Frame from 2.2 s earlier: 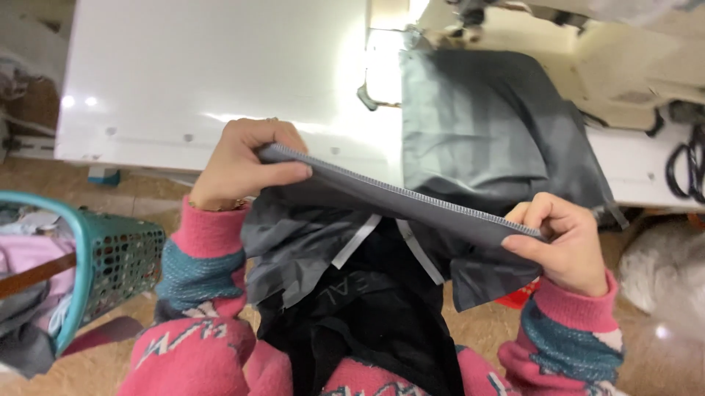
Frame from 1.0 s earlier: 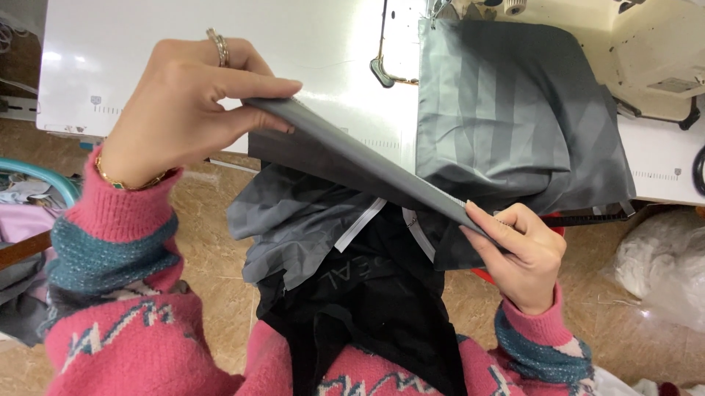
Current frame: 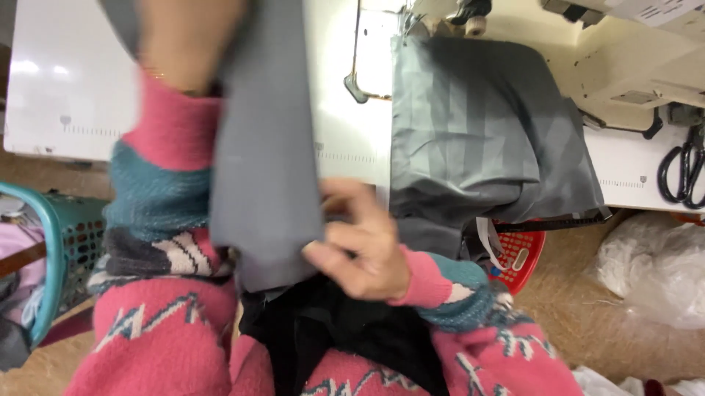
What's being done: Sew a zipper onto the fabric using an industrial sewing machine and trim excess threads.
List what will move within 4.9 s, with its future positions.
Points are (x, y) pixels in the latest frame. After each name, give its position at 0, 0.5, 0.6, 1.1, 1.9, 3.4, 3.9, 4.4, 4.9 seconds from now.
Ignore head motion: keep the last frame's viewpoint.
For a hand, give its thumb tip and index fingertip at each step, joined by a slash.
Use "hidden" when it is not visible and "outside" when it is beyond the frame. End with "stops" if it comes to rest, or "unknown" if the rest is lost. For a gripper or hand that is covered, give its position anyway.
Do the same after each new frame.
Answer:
gray fabric panel with overlocked edge: (264, 154) (325, 152) (325, 150) (322, 143) (327, 139) (303, 95) (296, 94) (313, 159) (314, 158)
gray striped fabric panel with zipper: (485, 132) (485, 132) (485, 132) (485, 132) (485, 132) (470, 141) (417, 165) stops
left hand: (345, 21)/(331, 31) (364, 60)/(345, 62) (364, 58)/(345, 62) (373, 56)/(358, 53) (385, 52)/(368, 48) (275, 139)/(259, 100) (265, 129)/(294, 136) (381, 59)/(354, 8) (383, 70)/(374, 70)
right hand: (313, 241)/(331, 253) (376, 208)/(387, 221) (376, 205)/(386, 218) (366, 203)/(377, 215) (368, 199)/(366, 205) (387, 201)/(389, 188) (315, 131)/(303, 91) (400, 2)/(381, 10) (386, 46)/(399, 51)

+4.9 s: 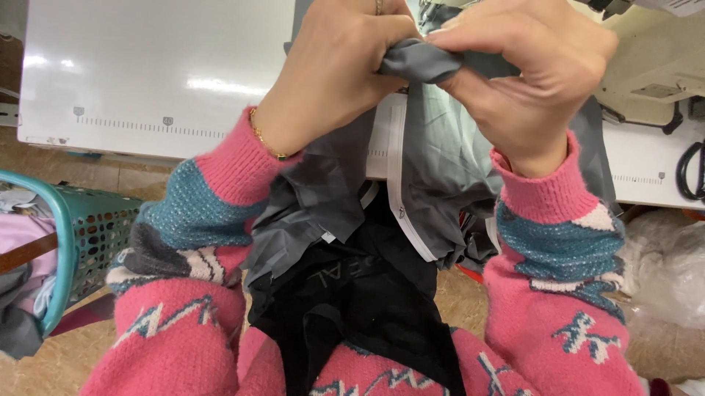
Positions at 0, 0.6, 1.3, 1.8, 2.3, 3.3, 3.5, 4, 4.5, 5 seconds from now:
gray fabric panel with overlocked edge: (336, 148) (336, 148) (352, 89) (354, 87) (348, 105) (353, 100) (351, 46) (347, 124) (346, 118) (349, 109)
gray striped fabric panel with zipper: (452, 154) (452, 154) (506, 121) (508, 114) (493, 92) (507, 102) (509, 107) (501, 108) (508, 119) (516, 117)
left hand: (407, 59)/(399, 58) (397, 67)/(415, 63) (384, 167)/(395, 165) (386, 220)/(394, 193) (408, 9)/(407, 1) unknown
right hand: (418, 32)/(432, 37) (404, 62)/(449, 75) (400, 198)/(403, 190) (399, 196)/(404, 187) (404, 178)/(389, 166) (413, 149)/(408, 145) (412, 151)/(408, 140) (411, 146)/(410, 137) (412, 138)/(410, 132) (409, 119)/(417, 125)

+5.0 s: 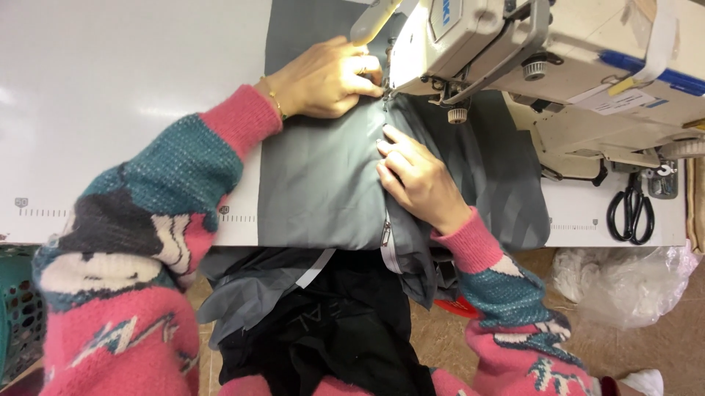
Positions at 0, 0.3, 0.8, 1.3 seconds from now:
gray fabric panel with overlocked edge: (319, 154) (317, 152) (366, 160) (374, 159)
gray striped fabric panel with zipper: (479, 171) (478, 177) (458, 198) (459, 198)
left hand: (359, 89)/(380, 95) (363, 94)/(374, 103) (359, 125)/(367, 121) (358, 119)/(373, 113)
right hand: (379, 165)/(386, 170) (375, 154)/(373, 136) (421, 117)/(402, 119) (412, 128)/(403, 130)

